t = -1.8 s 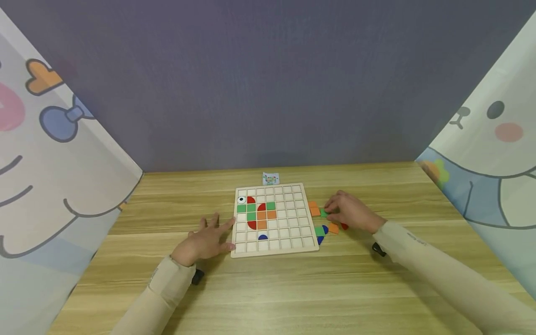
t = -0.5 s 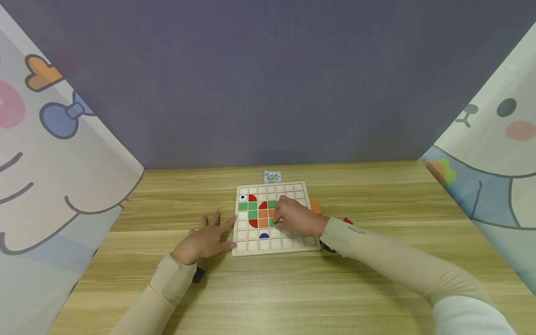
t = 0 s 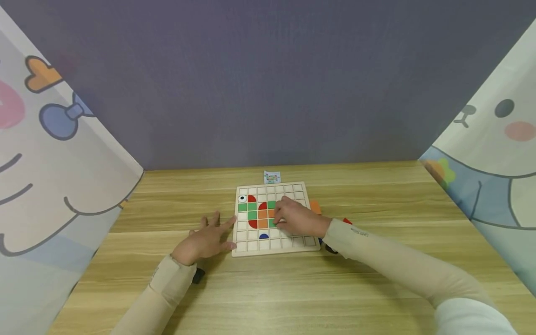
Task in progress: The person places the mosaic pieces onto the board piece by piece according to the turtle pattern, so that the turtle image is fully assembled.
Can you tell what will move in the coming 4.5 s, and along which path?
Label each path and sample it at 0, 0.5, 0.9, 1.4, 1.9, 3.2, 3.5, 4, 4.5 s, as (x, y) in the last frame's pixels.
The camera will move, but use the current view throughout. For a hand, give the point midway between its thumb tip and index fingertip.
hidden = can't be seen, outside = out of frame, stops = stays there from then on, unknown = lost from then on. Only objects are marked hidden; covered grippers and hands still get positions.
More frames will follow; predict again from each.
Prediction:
orange square tile: (314, 203) (314, 203) (314, 204) (318, 198) (305, 196) (281, 204) stops
right hand: (275, 229) (312, 204) (318, 207) (320, 205) (307, 202) (281, 211) stops

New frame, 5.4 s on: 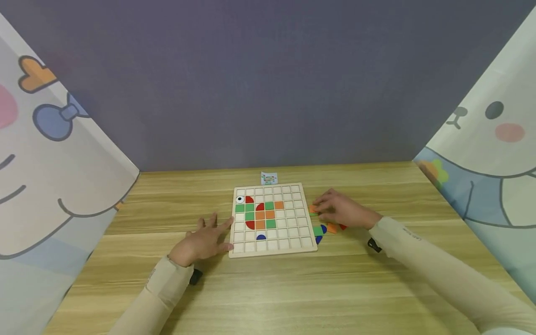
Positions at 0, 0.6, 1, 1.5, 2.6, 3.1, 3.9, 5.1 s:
green square tile: hidden (313, 211) (313, 210) (284, 214) stops
orange square tile: (314, 208) hidden hidden hidden (322, 203) (321, 201) (305, 210) (280, 223)
right hand: (318, 217) (317, 218) (316, 215) (286, 219) (322, 218) (328, 211) (307, 216) (282, 232)

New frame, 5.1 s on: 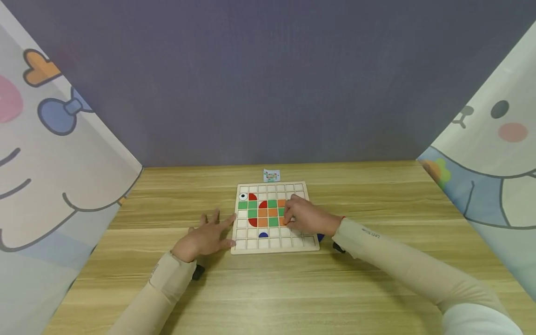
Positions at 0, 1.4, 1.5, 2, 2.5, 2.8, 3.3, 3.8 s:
red quarter-circle tile: hidden (346, 217) (346, 216) (346, 216) (326, 206) (297, 201) (291, 203) (291, 203)
right hand: (285, 230) (348, 223) (347, 223) (349, 226) (325, 214) (297, 209) (291, 208) (312, 213)

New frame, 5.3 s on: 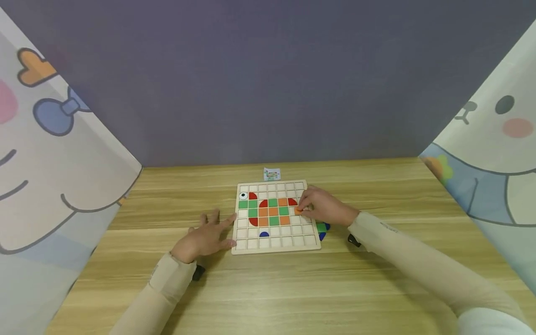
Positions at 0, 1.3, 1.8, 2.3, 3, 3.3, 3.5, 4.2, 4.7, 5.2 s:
green square tile: (322, 227) (322, 227) (324, 221) (310, 218) (293, 219) stops
blue semicircle tile: (322, 236) (322, 236) (322, 236) (322, 236) (322, 236) (322, 236) (322, 236) (322, 237) (325, 231) (296, 232)
right hand: (299, 216) (322, 233) (329, 229) (313, 224) (296, 227) (298, 227) (310, 226) (325, 243) (327, 237) (298, 238)

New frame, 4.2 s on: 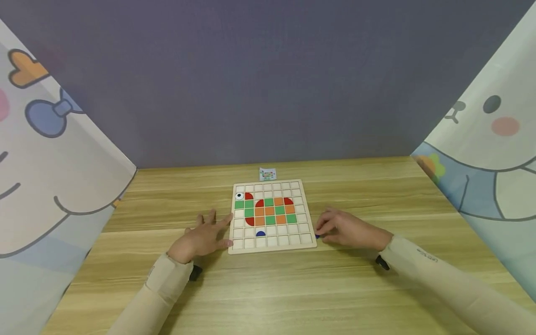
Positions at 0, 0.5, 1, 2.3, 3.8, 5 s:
blue semicircle tile: (318, 235) (320, 230) (293, 231) stops
small blue rounded tile: (326, 222) (326, 222) (326, 222) (326, 222) (320, 208) hidden
right hand: (321, 242) (322, 236) (294, 237) (330, 221) (322, 214) unknown

